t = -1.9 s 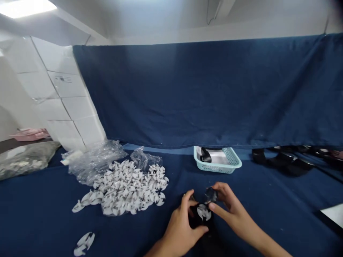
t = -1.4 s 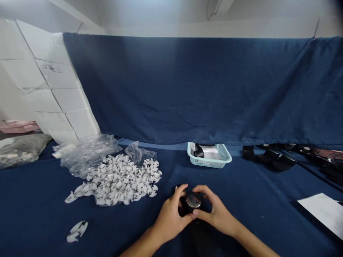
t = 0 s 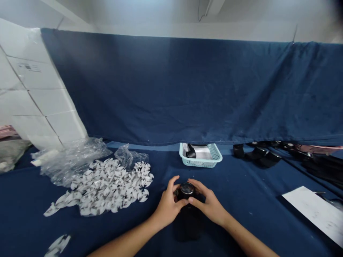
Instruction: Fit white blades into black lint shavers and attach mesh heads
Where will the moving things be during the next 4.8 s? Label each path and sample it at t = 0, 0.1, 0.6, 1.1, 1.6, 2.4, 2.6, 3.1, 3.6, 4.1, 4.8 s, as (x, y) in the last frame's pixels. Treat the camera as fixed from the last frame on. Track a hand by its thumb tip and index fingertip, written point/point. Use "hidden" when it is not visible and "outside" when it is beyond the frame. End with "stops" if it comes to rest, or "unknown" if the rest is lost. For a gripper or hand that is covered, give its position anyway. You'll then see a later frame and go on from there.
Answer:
black lint shaver: (188, 214) (190, 209) (188, 218) (198, 205) (206, 166) (199, 160) (194, 154) (193, 155) (192, 152) (189, 152) (195, 151)
round metal mesh head: (186, 189) (189, 187) (186, 192) (188, 183) (189, 154) (181, 144) (178, 148) (174, 149) (176, 148) (173, 149) (179, 147)
left hand: (188, 201)/(180, 178) (188, 197)/(180, 175) (186, 205)/(186, 187) (191, 196)/(187, 178) (197, 165)/(188, 143) (190, 162)/(188, 154) (175, 140)/(176, 135) (178, 149)/(180, 138) (180, 152)/(175, 129) (173, 140)/(181, 142) (185, 155)/(177, 131)
right hand: (190, 199)/(188, 181) (192, 194)/(191, 177) (190, 199)/(189, 181) (199, 182)/(185, 191) (209, 159)/(206, 145) (197, 145)/(193, 139) (193, 152)/(193, 137) (191, 156)/(194, 138) (191, 157)/(195, 138) (188, 161)/(198, 136) (195, 153)/(203, 132)

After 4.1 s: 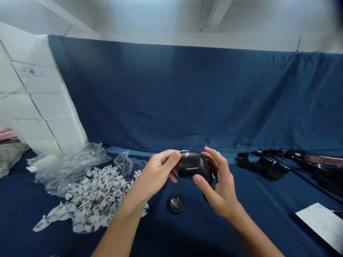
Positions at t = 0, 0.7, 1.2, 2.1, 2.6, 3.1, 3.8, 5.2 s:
black lint shaver: (197, 167) (203, 165) (205, 166) (208, 212) (206, 216) (204, 162) (198, 162) (193, 174)
round metal mesh head: (178, 163) (185, 160) (188, 161) (191, 189) (186, 195) (213, 141) (216, 147) (219, 183)
left hand: (179, 153)/(187, 153) (193, 171)/(183, 142) (196, 175)/(192, 157) (220, 236)/(209, 173) (211, 237)/(206, 189) (209, 182)/(200, 155) (188, 165)/(182, 145) (180, 183)/(185, 154)
right hand: (195, 177)/(206, 149) (203, 168)/(212, 144) (204, 175)/(207, 149) (201, 169)/(180, 176) (196, 176)/(187, 176) (224, 154)/(216, 143) (229, 153)/(213, 143) (234, 211)/(225, 160)

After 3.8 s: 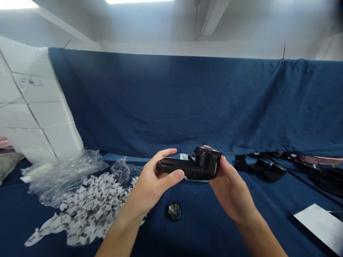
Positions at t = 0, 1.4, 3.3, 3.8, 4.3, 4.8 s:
black lint shaver: (192, 167) (187, 179) outside outside outside outside
round metal mesh head: (208, 152) (211, 187) outside outside outside outside
left hand: (183, 170)/(177, 151) (175, 189)/(178, 159) outside unknown
right hand: (221, 157)/(207, 148) (224, 214)/(214, 165) (195, 199)/(189, 184) (175, 225)/(170, 212) (177, 250)/(165, 232) (184, 243)/(174, 222)

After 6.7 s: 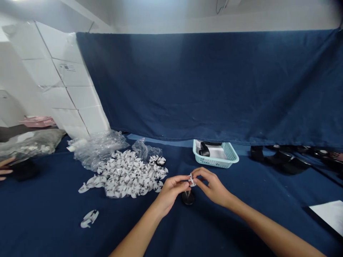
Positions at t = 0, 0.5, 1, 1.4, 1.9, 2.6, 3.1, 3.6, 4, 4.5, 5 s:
black lint shaver: (204, 149) (204, 149) (204, 149) (211, 137) (210, 218) stops
white plastic blade: (191, 180) (225, 154) (281, 133) (279, 136) (223, 181) (216, 194) (215, 195) stops
left hand: (191, 184)/(192, 178) (196, 156)/(197, 156) (214, 146)/(214, 144) (209, 139)/(208, 137) (215, 210)/(211, 230) (211, 211)/(200, 227) (211, 211)/(199, 226) stops
right hand: (195, 180)/(193, 182) (228, 154)/(224, 156) (285, 134)/(279, 130) (283, 136)/(281, 135) (227, 179)/(227, 182) (218, 191)/(217, 195) (217, 192)/(216, 195) (214, 188)/(211, 185) (217, 196)/(213, 199) stops

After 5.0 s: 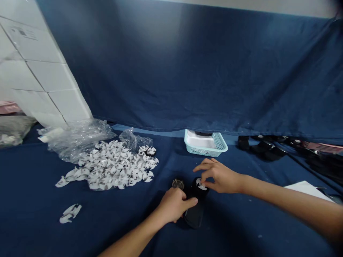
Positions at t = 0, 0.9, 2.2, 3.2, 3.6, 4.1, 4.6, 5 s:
black lint shaver: (196, 205) (195, 208) (198, 199) (214, 157) (211, 136) (210, 145) (213, 147) (213, 138)
round metal mesh head: (177, 185) hidden (202, 179) (203, 139) (191, 130) (192, 133) (194, 130) (191, 133)
left hand: (197, 199)/(185, 212) (194, 203)/(185, 214) (198, 194)/(186, 202) (208, 147)/(208, 126) (195, 133)/(193, 117) (192, 140)/(199, 117) (193, 143)/(207, 123) (195, 142)/(195, 117)
right hand: (205, 185)/(203, 188) (173, 194)/(168, 183) (205, 186)/(199, 175) (215, 142)/(199, 149) (214, 141)/(214, 119) (215, 133)/(204, 125) (219, 135)/(208, 125) (218, 148)/(218, 121)

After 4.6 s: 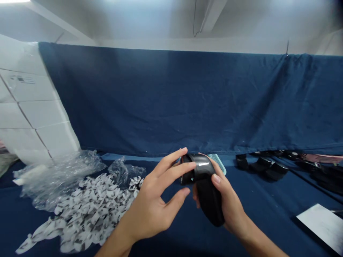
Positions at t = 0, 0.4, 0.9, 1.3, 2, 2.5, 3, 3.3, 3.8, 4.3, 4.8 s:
black lint shaver: (207, 187) (205, 180) (200, 181) (206, 182) (208, 186) (206, 188) (208, 192) (208, 193) (206, 194) (201, 192) (200, 189)
round metal mesh head: (184, 169) (181, 173) (179, 175) (168, 168) (177, 217) (175, 217) (171, 226) (172, 230) (169, 188) (178, 187) (178, 179)
white plastic blade: hidden hidden hidden (191, 166) (190, 169) (189, 172) (191, 180) (189, 182) (187, 186) hidden hidden
left hand: (184, 188)/(195, 166) (184, 188)/(182, 155) (183, 186)/(182, 158) (172, 180)/(170, 152) (175, 241)/(192, 177) (170, 238)/(186, 168) (171, 248)/(187, 180) outside/(194, 184) (165, 209)/(160, 163) (182, 197)/(183, 168) (188, 199)/(182, 160)
right hand: (211, 174)/(200, 158) (211, 193)/(208, 158) (203, 198)/(204, 161) (215, 173)/(202, 154) (216, 175)/(201, 155) (215, 179)/(201, 157) (218, 187)/(201, 159) (217, 187)/(200, 159) (218, 199)/(204, 162) (207, 220)/(211, 174) (208, 188)/(199, 162)

